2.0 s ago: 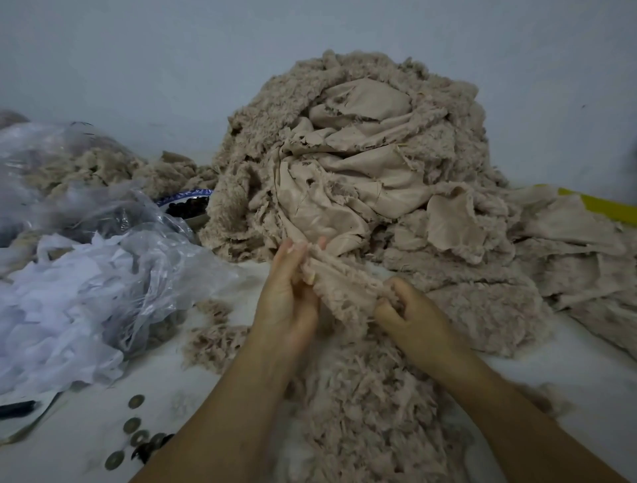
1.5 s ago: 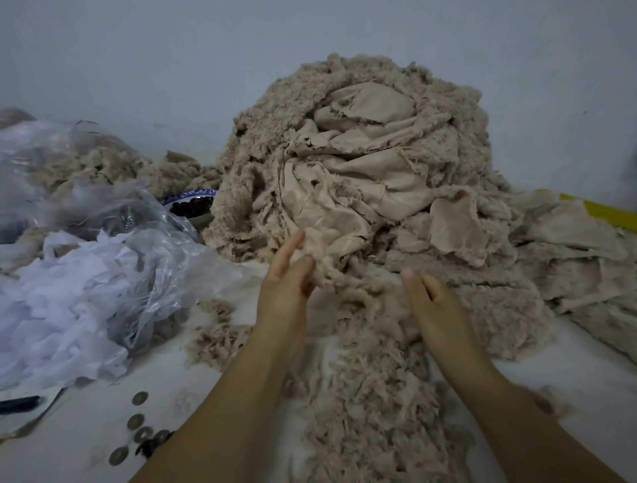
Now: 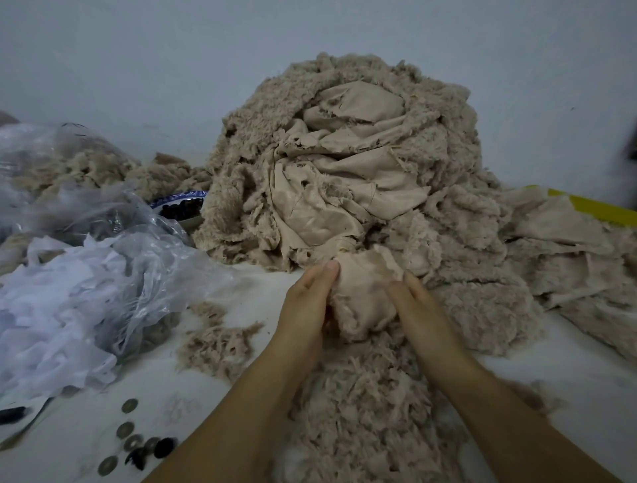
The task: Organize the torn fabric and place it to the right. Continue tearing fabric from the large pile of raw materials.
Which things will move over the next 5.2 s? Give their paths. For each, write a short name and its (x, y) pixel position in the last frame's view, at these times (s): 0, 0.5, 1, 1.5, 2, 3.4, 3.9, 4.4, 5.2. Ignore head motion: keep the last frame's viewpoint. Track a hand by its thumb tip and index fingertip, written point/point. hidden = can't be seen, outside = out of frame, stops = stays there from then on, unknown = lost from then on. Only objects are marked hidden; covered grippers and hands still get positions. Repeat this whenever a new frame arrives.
large beige plush fabric sheet: (336, 164) (336, 164) (336, 164) (336, 164) (336, 164) (343, 173) (343, 172) (338, 172) (342, 181)
small beige plush piece: (363, 293) (390, 283) (418, 244) hidden hidden hidden hidden hidden hidden
bunch of beige plush pieces: (503, 264) (503, 264) (520, 257) (551, 242) (572, 228) hidden hidden hidden hidden
left hand: (337, 260)/(354, 268) (363, 279)/(363, 304) (414, 250)/(416, 268) (426, 244)/(439, 235) (448, 230)/(458, 212) (397, 287)/(385, 300) (322, 277)/(313, 309) (363, 237)/(373, 238) (371, 254)/(383, 263)
right hand: (378, 270)/(367, 273) (423, 253)/(402, 256) (408, 277)/(399, 290) (454, 241)/(443, 251) (511, 224)/(499, 225) (370, 246)/(360, 260) (436, 252)/(456, 281) (381, 276)/(390, 305) (377, 287)/(377, 321)

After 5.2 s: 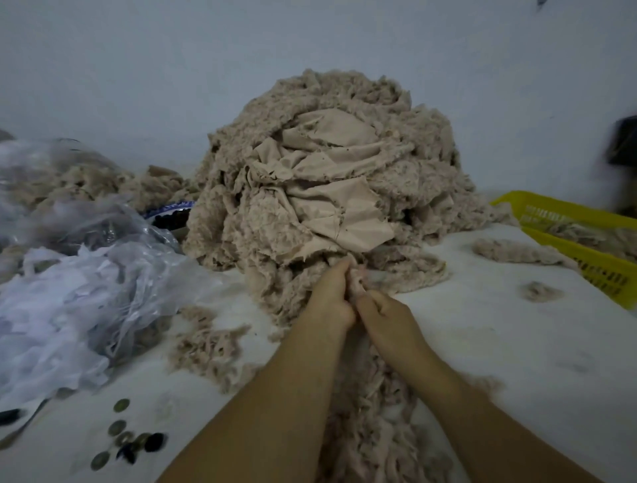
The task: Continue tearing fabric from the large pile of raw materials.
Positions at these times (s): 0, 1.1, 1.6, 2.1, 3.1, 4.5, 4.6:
left hand: (352, 257)/(362, 265) (301, 272)/(305, 274) (301, 261)/(317, 266) (267, 260)/(291, 252) (345, 268)/(363, 260) (276, 233)/(281, 229) (267, 246)/(264, 234)
right hand: (356, 287)/(356, 319) (415, 249)/(399, 255) (397, 253)/(412, 242) (333, 305)/(350, 331) (364, 276)/(357, 289) (340, 282)/(360, 319) (344, 277)/(364, 313)

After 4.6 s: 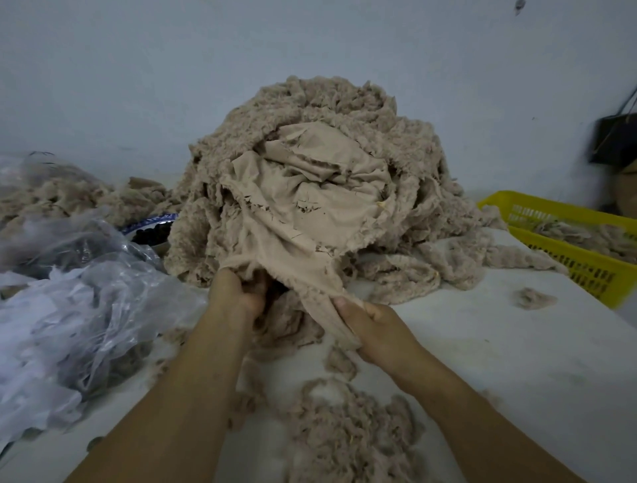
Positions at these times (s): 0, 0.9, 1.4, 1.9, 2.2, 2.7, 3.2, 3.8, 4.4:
left hand: (253, 261)/(249, 249) (303, 260)/(315, 263) (319, 290)/(339, 295) (314, 277)/(322, 277) (310, 282)/(315, 311) (326, 290)/(330, 332) (293, 265)/(320, 272) (238, 273)/(265, 258) (324, 281)/(335, 294)
right hand: (333, 296)/(355, 332) (324, 341)/(360, 351) (317, 269)/(304, 282) (304, 268)/(298, 285) (352, 250)/(335, 259) (327, 247)/(320, 260) (327, 239)/(297, 273) (362, 267)/(345, 270) (354, 268)/(337, 264)

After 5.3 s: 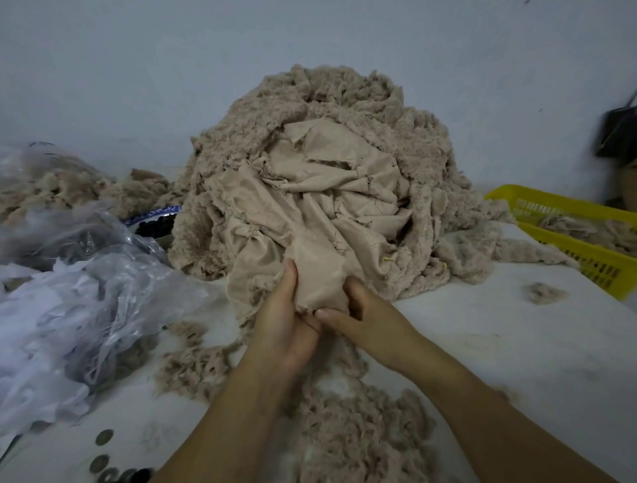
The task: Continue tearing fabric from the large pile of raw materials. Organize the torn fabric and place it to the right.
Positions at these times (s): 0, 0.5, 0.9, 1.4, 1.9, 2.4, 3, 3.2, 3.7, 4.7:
small beige plush piece: hidden hidden hidden (327, 314) (324, 304) (301, 300) (337, 335) (439, 237) (540, 260) (540, 260)
right hand: (314, 310)/(316, 293) (357, 271)/(348, 293) (358, 280)/(344, 272) (341, 283)/(331, 292) (355, 269)/(348, 296) (400, 248)/(384, 277) (331, 297)/(323, 288) (462, 231)/(428, 232) (363, 270)/(342, 290) (306, 330)/(341, 339)

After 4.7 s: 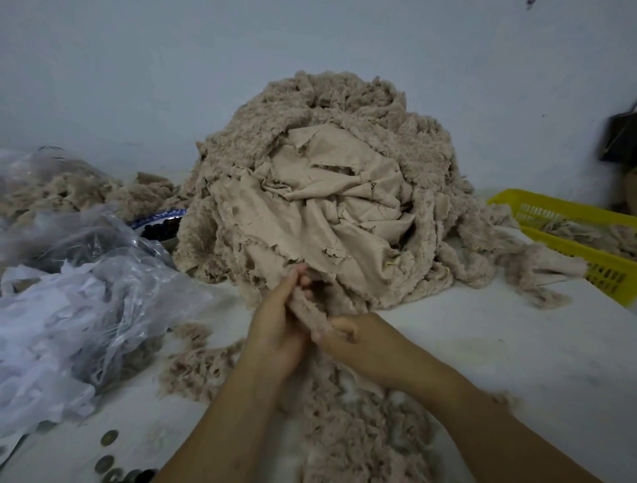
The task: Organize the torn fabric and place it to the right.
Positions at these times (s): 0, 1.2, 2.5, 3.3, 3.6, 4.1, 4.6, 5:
left hand: (301, 269)/(312, 270) (294, 267)/(301, 276) (319, 266)/(332, 271) (357, 297)/(360, 286) (343, 282)/(349, 295) (275, 261)/(290, 254) (328, 275)/(342, 277) (247, 277)/(243, 292)
right hand: (309, 334)/(344, 343) (405, 255)/(386, 269) (334, 301)/(340, 316) (364, 258)/(344, 267) (337, 288)/(355, 320) (362, 295)/(387, 311) (338, 288)/(360, 322) (375, 264)/(360, 300)

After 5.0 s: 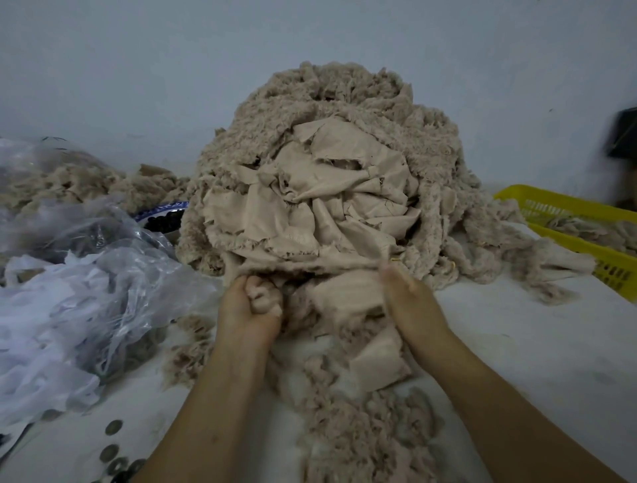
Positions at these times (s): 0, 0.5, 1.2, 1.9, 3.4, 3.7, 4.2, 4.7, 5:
left hand: (250, 269)/(247, 284) (350, 270)/(367, 276) (364, 257)/(378, 267) (285, 249)/(305, 248) (322, 254)/(334, 257) (295, 253)/(314, 252) (300, 258)/(310, 267) (344, 282)/(347, 262) (317, 262)/(329, 261)
right hand: (381, 257)/(365, 293) (351, 280)/(339, 277) (403, 246)/(385, 247) (322, 316)/(331, 318) (367, 261)/(347, 272) (376, 260)/(354, 268) (372, 254)/(363, 269) (378, 258)/(369, 271) (381, 256)/(367, 264)

